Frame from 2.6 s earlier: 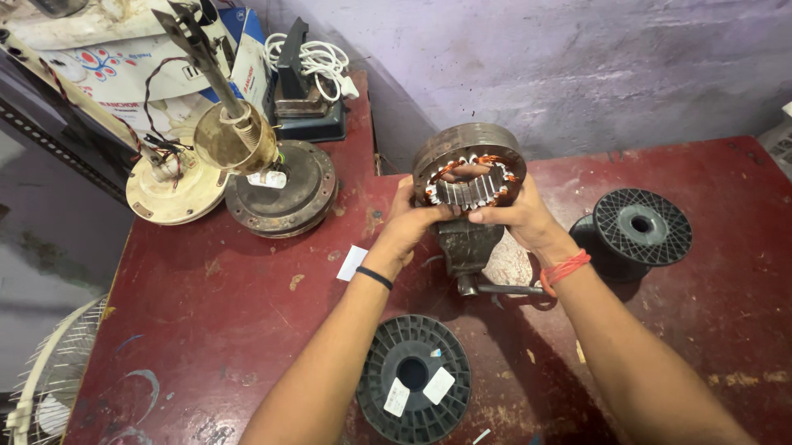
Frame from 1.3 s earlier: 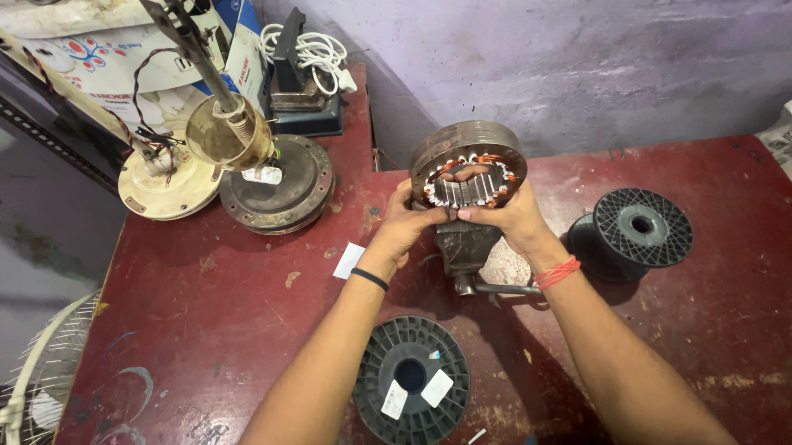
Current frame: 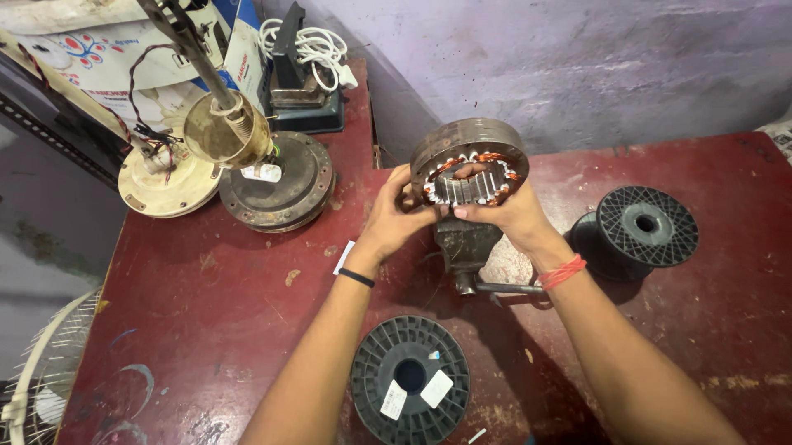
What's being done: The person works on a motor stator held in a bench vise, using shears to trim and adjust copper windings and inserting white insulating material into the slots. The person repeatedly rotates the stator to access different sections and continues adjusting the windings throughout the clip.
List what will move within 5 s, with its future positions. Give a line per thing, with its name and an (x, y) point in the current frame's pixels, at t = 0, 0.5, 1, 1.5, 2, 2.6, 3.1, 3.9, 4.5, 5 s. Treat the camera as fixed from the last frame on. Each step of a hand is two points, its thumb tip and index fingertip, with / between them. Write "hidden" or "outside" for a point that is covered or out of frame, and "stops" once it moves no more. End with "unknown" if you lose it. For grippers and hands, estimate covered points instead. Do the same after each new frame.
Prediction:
thin copper wire strand: hidden hidden hidden (434, 288) hidden hidden (451, 222) (533, 200) (441, 283) (447, 268)
right hand: (459, 215)/(463, 176) (458, 219)/(460, 177) (459, 217)/(459, 176) (460, 218)/(460, 177) (465, 226)/(486, 156) (475, 214)/(515, 142) (460, 228)/(476, 217) (525, 195)/(557, 175) (464, 206)/(477, 147) (465, 208)/(476, 156)

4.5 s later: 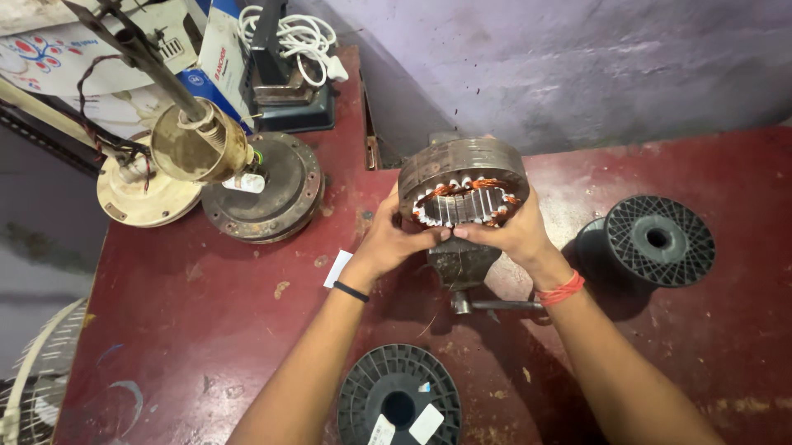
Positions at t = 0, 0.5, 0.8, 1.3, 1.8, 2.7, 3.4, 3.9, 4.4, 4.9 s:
black copper wire spool with white labels: (398, 402) (398, 402) (398, 402) (398, 402) (398, 402) (398, 402) (398, 402) (415, 433) (298, 335) (211, 368)
thin copper wire strand: (433, 316) (440, 299) (441, 301) (432, 275) (428, 263) (442, 366) (488, 391) (443, 360) (472, 358) (489, 344)
left hand: (446, 236)/(443, 187) (447, 238)/(439, 184) (449, 241)/(443, 183) (449, 231)/(446, 184) (442, 241)/(438, 195) (447, 250)/(443, 218) outside/(396, 352) outside/(384, 357) (317, 386)/(265, 309) (228, 398)/(184, 313)
right hand: (459, 234)/(475, 167) (460, 234)/(473, 176) (463, 236)/(463, 198) (459, 232)/(468, 180) (441, 275)/(455, 281) (452, 388)/(443, 378) (489, 395)/(492, 371) (466, 387)/(447, 360) (487, 357)/(491, 356) (500, 344)/(506, 347)

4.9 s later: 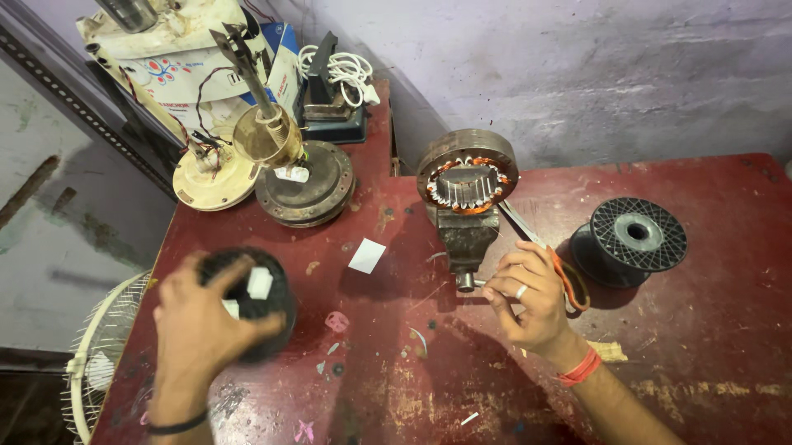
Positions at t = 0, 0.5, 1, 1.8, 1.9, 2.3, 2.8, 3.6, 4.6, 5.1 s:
black copper wire spool with white labels: (247, 303) (189, 327) (306, 351) (301, 364) stops
thin copper wire strand: (478, 288) (482, 292) (487, 246) (464, 219) (465, 220) (461, 234) (442, 283) (473, 204) (453, 192) (462, 186)
left hand: (265, 309)/(237, 247) (210, 317)/(158, 282) (329, 394)/(282, 297) (458, 214)/(450, 162) (458, 214)/(451, 167) (456, 217)/(453, 179) (456, 220)/(456, 185) (452, 221)/(454, 182) (450, 211)/(454, 183) (446, 215)/(453, 179)
right hand: (487, 288)/(491, 289) (491, 292)/(493, 293) (489, 251)/(498, 245) (465, 223)/(469, 230) (466, 224)/(469, 231) (461, 244)/(463, 254) (438, 302)/(444, 305) (470, 207)/(471, 211) (456, 195)/(458, 185) (465, 191)/(461, 178)

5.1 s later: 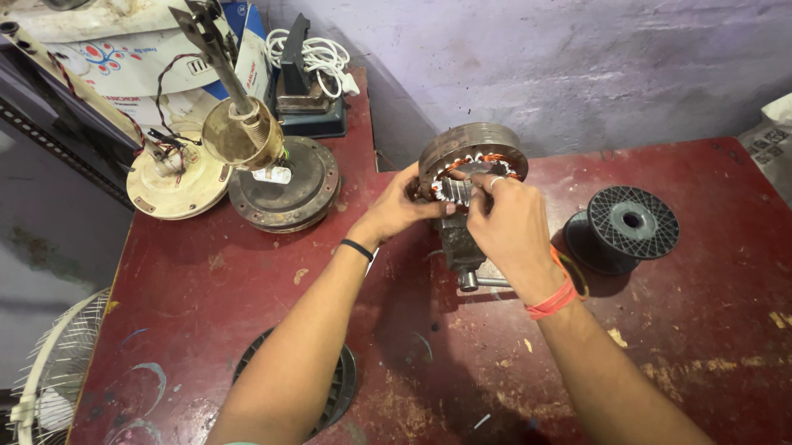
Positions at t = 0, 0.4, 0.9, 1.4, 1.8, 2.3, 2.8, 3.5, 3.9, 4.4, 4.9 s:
thin copper wire strand: (470, 183) (452, 192) (455, 187) (452, 181) (454, 176) (478, 211) (484, 186) (460, 168) (461, 168) (456, 174) (449, 179)
left hand: (454, 214)/(457, 175) (452, 209)/(448, 150) (450, 209)/(452, 162) (450, 212)/(454, 169) (442, 210)/(449, 167) (446, 211)/(455, 175) (449, 213)/(454, 175) (442, 211)/(444, 163) (453, 211)/(452, 166) (446, 207)/(445, 156) (415, 154)/(411, 132)
right hand: (478, 189)/(471, 175) (459, 198)/(473, 177) (459, 192)/(455, 175) (456, 182)/(460, 176) (456, 176)/(465, 175) (488, 214)/(493, 209) (487, 185)/(489, 188) (464, 168)/(464, 164) (463, 167)/(462, 166) (461, 176)/(467, 175) (469, 187)/(466, 177)

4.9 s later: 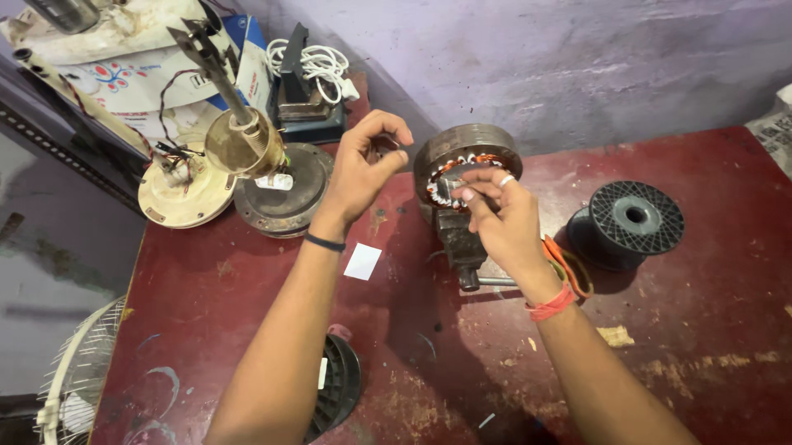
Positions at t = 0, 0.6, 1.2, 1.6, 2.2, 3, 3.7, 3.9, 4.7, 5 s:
thin copper wire strand: (445, 183) (455, 182) (454, 181) (456, 179) (473, 204) (466, 276) (442, 320) (429, 312) (468, 299) (485, 270)
left hand: (411, 160)/(406, 138) (449, 206)/(440, 137) (451, 212)/(448, 156) (444, 210)/(443, 153) (418, 195)/(445, 153) (387, 208)/(389, 169) (446, 385)/(429, 358) (419, 311)/(383, 283) (434, 269)/(435, 274) (473, 252)/(481, 261)
right hand: (466, 190)/(463, 180) (464, 181)/(459, 174) (465, 180)/(458, 174) (467, 178)/(459, 172) (477, 205)/(484, 192) (475, 279)/(475, 267) (431, 316)/(432, 310) (436, 322)/(438, 314) (491, 310)/(489, 291) (503, 272)/(487, 250)

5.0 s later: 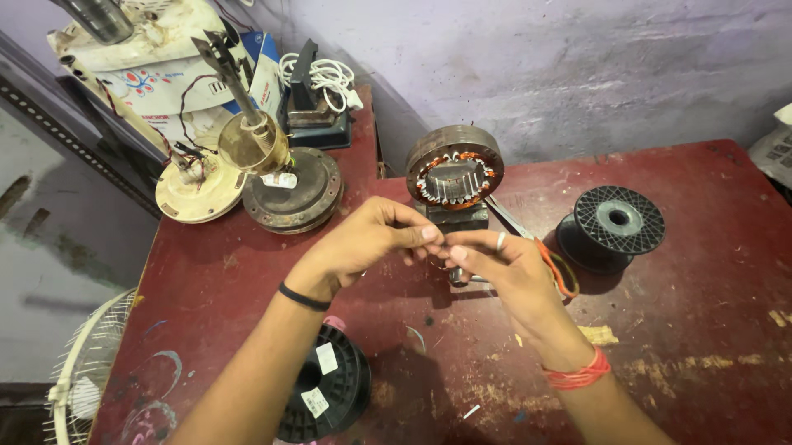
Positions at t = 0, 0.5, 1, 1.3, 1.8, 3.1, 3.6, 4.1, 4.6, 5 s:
thin copper wire strand: (443, 250) (451, 241) (454, 217) (460, 225) (471, 218) (443, 230) (457, 198) (447, 198) (434, 200) (432, 199)
left hand: (431, 233)/(440, 242) (415, 205)/(432, 215) (432, 203)/(453, 205) (433, 202)/(450, 205) (445, 207)/(455, 225) (422, 209)/(424, 228) (344, 155)/(359, 147) (396, 192)/(424, 161) (430, 205)/(430, 173) (426, 202)/(428, 174)
right hand: (458, 251)/(448, 233) (474, 247)/(472, 230) (465, 269)/(481, 225) (472, 242)/(473, 226) (501, 226)/(486, 236) (472, 236)/(458, 237) (474, 208)/(464, 206) (454, 203)/(447, 205) (436, 204)/(431, 207) (438, 201)/(434, 209)

